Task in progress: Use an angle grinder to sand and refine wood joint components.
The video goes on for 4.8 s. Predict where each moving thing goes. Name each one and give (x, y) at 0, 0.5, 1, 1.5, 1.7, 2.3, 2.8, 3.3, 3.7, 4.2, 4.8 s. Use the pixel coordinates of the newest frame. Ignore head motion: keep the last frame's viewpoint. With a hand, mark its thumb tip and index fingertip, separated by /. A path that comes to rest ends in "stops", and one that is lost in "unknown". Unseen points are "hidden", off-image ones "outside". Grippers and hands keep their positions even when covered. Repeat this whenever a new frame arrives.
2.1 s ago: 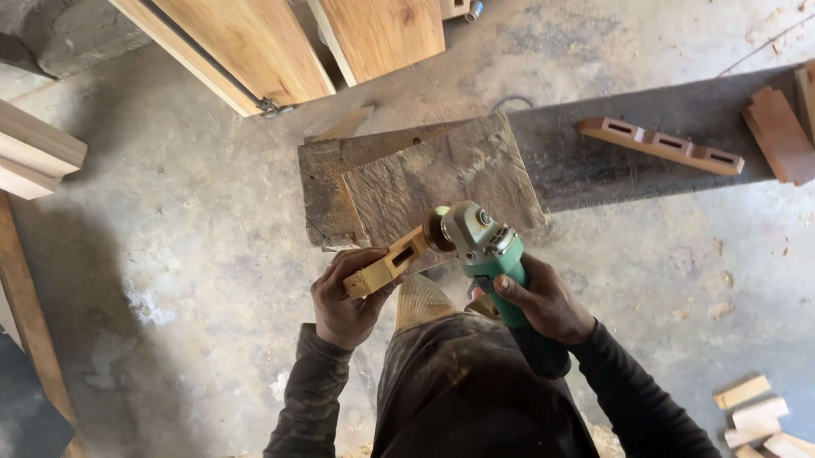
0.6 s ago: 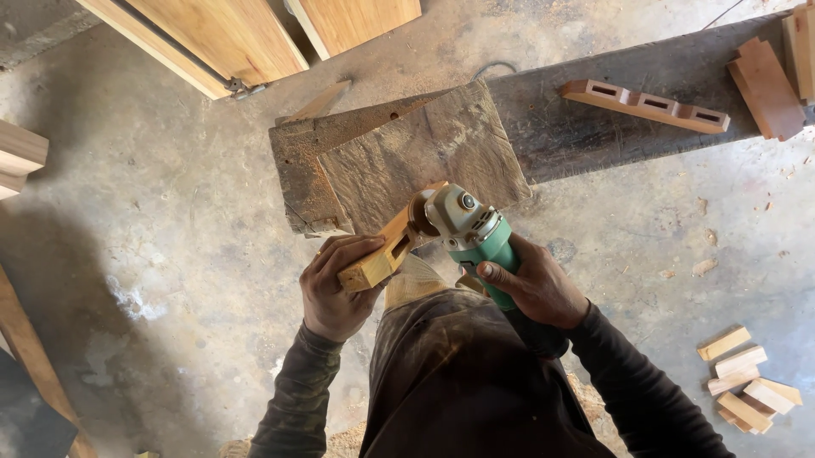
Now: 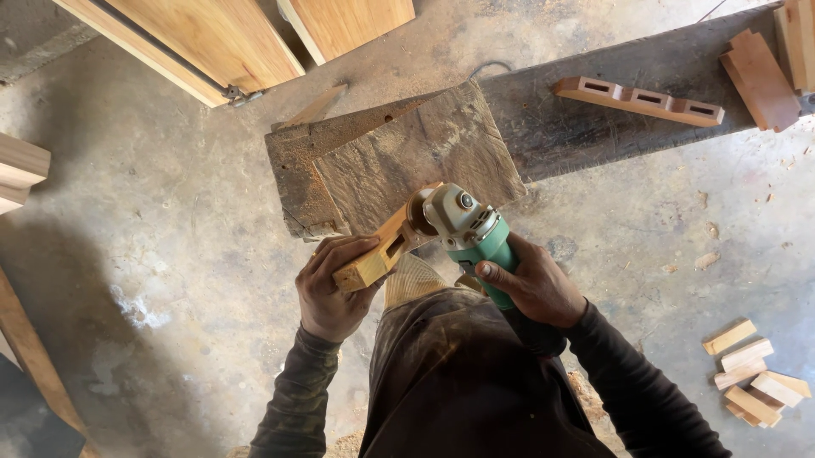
green angle grinder: (488, 257) (493, 258) (487, 260) (508, 258) (509, 254) (490, 244) (488, 244) (490, 242) (486, 244) (483, 243) (491, 242)
light wooden rail with three mortises: (395, 242) (395, 239) (394, 237) (384, 242) (377, 251) (378, 247) stops
right hand: (482, 269)/(480, 246) (488, 269)/(484, 249) (482, 276)/(480, 252) (503, 268)/(500, 247) (510, 260)/(500, 249) (494, 250)/(483, 245) (488, 251)/(483, 246) (476, 258)/(492, 241) (487, 253)/(487, 243) (483, 252)/(482, 247) (478, 255)/(488, 234)

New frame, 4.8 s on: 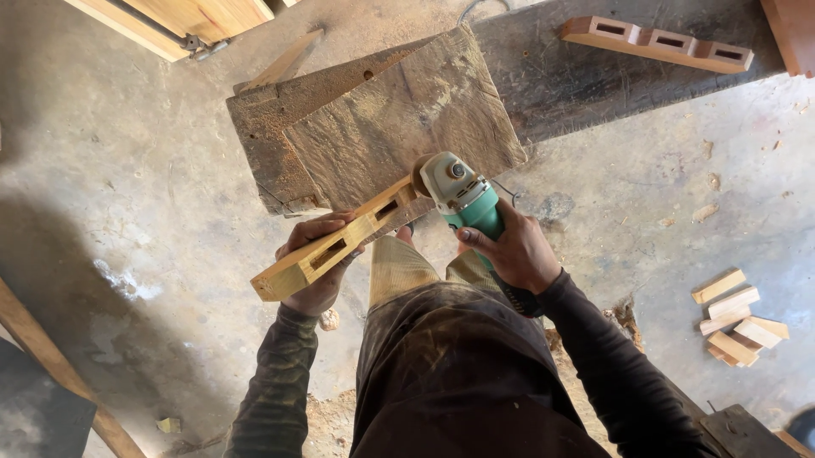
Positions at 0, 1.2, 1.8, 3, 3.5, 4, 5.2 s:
right hand: (459, 236)/(475, 209) (462, 242)/(477, 223) (460, 240)/(473, 216) (459, 244)/(479, 218) (465, 242)/(472, 227) (456, 243)/(479, 221) (455, 238)/(472, 217)

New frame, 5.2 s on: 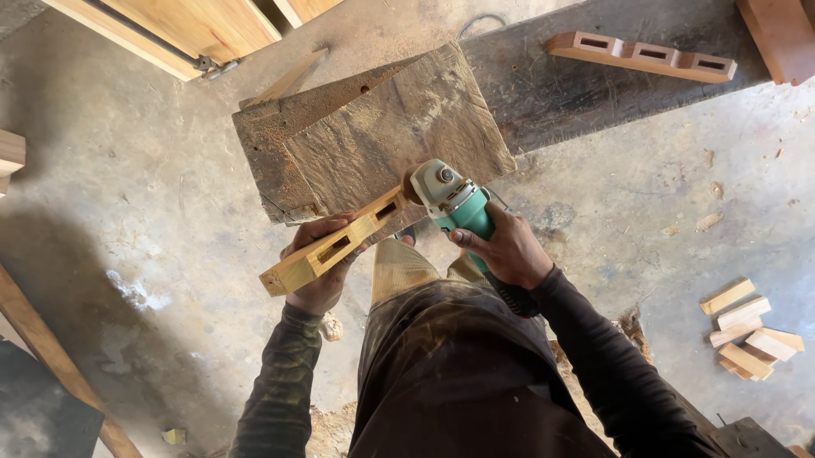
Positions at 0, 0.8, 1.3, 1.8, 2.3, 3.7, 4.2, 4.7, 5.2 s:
green angle grinder: (467, 221) (559, 254) (587, 272) (574, 273) (594, 277) (430, 252) stops
light wooden rail with three mortises: (353, 230) (334, 235) (352, 235) (391, 214) (388, 207) (332, 228) stops
left hand: (363, 246)/(343, 224) (351, 223)/(327, 214) (349, 233)/(337, 222) (375, 203)/(366, 215) (445, 230)/(438, 169) (324, 251)/(304, 232) (325, 246)/(307, 227) stops
right hand: (453, 238)/(471, 219) (541, 254)/(551, 253) (578, 268)/(581, 266) (566, 268)/(569, 265) (585, 271)/(583, 270) (413, 268)/(430, 235) stops

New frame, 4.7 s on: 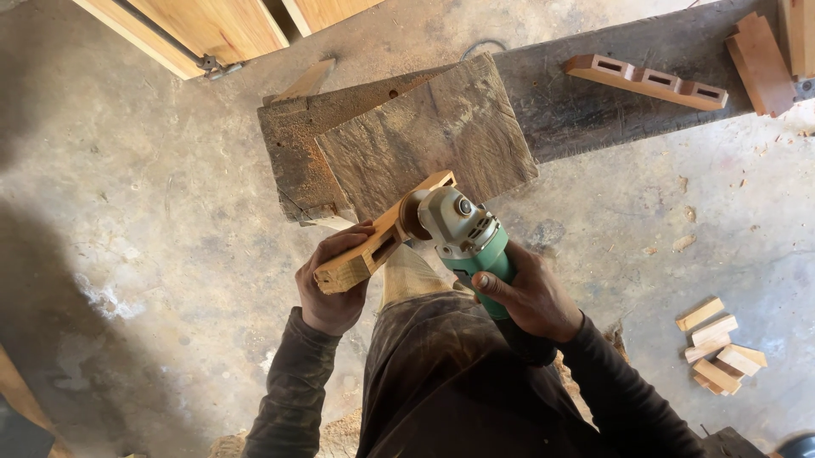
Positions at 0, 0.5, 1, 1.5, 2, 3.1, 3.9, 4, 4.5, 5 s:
green angle grinder: (483, 262) (480, 260) (487, 261) (477, 262) (481, 260) (500, 258) (610, 314) (613, 315) (591, 279) (581, 276)
light wooden rail with three mortises: (388, 234) (388, 235) (385, 231) (386, 230) (387, 230) (388, 234) (402, 206) (411, 209) (464, 237) (463, 237)
left hand: (377, 256)/(362, 236) (377, 256)/(362, 235) (375, 255)/(358, 235) (374, 254)/(359, 234) (372, 253)/(357, 233) (376, 255)/(359, 234) (388, 182)/(387, 158) (408, 183)/(412, 157) (451, 270)/(432, 219) (436, 269)/(425, 243)
right hand: (479, 279)/(473, 246) (475, 279)/(469, 250) (468, 282)/(481, 238) (470, 282)/(471, 249) (466, 280)/(478, 252) (486, 286)/(493, 250) (607, 309)/(597, 306) (611, 311)/(599, 307) (575, 293)/(580, 282) (561, 286)/(574, 269)

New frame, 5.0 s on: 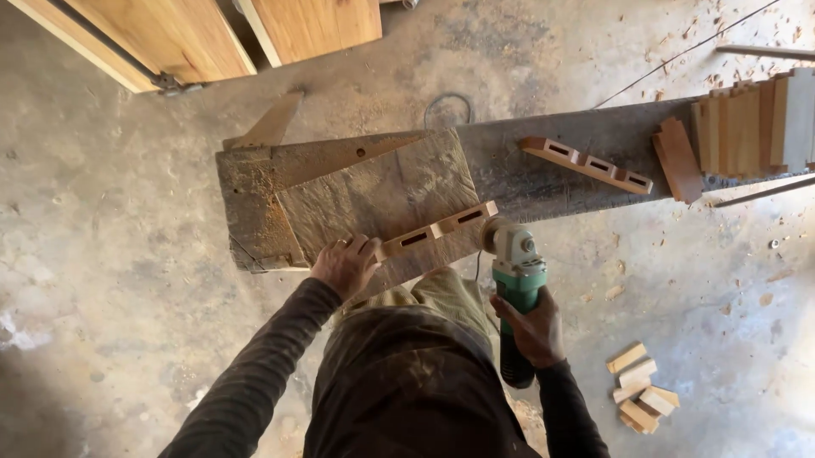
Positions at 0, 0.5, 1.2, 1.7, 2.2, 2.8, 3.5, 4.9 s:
green angle grinder: (518, 290) (496, 285) (488, 281) (514, 271) (505, 276) (488, 280) (492, 272) (472, 277)
light wooden rail with three mortises: (413, 239) (417, 244) (414, 244) (412, 245) (415, 240) (413, 238) (411, 237) (430, 229)
left hand: (382, 268)/(374, 240) (372, 268)/(373, 243) (370, 267)/(373, 244) (370, 270)/(372, 244) (370, 265)/(373, 239) (369, 262)/(373, 236) (368, 263)/(372, 234) (362, 273)/(365, 244)
right hand: (498, 299)/(512, 283) (471, 301)/(498, 282) (466, 295)/(494, 276) (485, 284)/(510, 268) (477, 294)/(505, 275) (467, 296)/(496, 273) (471, 289)/(499, 269) (450, 297)/(478, 272)

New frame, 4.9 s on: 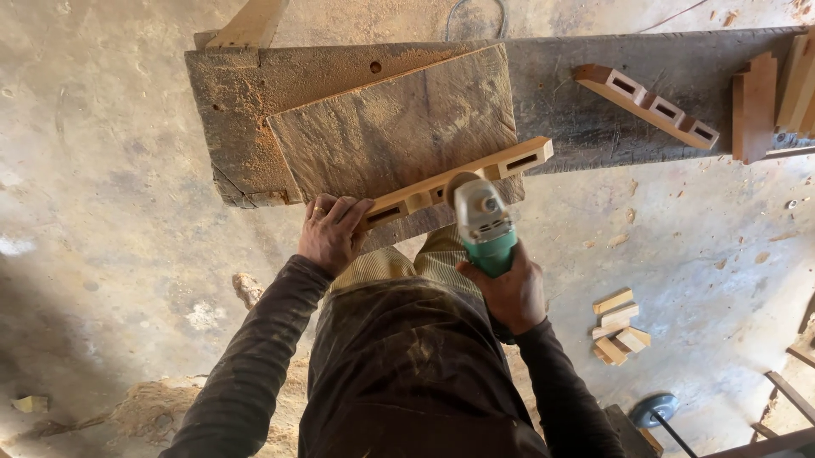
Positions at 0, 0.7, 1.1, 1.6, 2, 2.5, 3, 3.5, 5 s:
green angle grinder: (488, 244) (480, 247) (510, 237) (548, 255) (561, 254) (551, 251) (539, 245) (529, 244) (563, 261)
light wooden rail with three mortises: (443, 187) (442, 187) (443, 182) (442, 168) (411, 138) (388, 152) (379, 181) (347, 177) (375, 147)
left hand: (365, 232)/(369, 200) (365, 227)/(370, 198) (364, 225)/(368, 197) (414, 170)/(440, 152) (401, 134)/(420, 135) (331, 182)/(320, 152) (299, 218)/(284, 186) (292, 177)/(262, 147) (375, 172)/(381, 134)
right hand: (462, 265)/(493, 239) (456, 268)/(487, 242) (477, 260)/(507, 237) (521, 260)/(541, 251) (534, 258)/(550, 252) (525, 255)/(542, 249) (515, 254)/(535, 239) (505, 256)/(521, 236) (541, 265)/(546, 258)

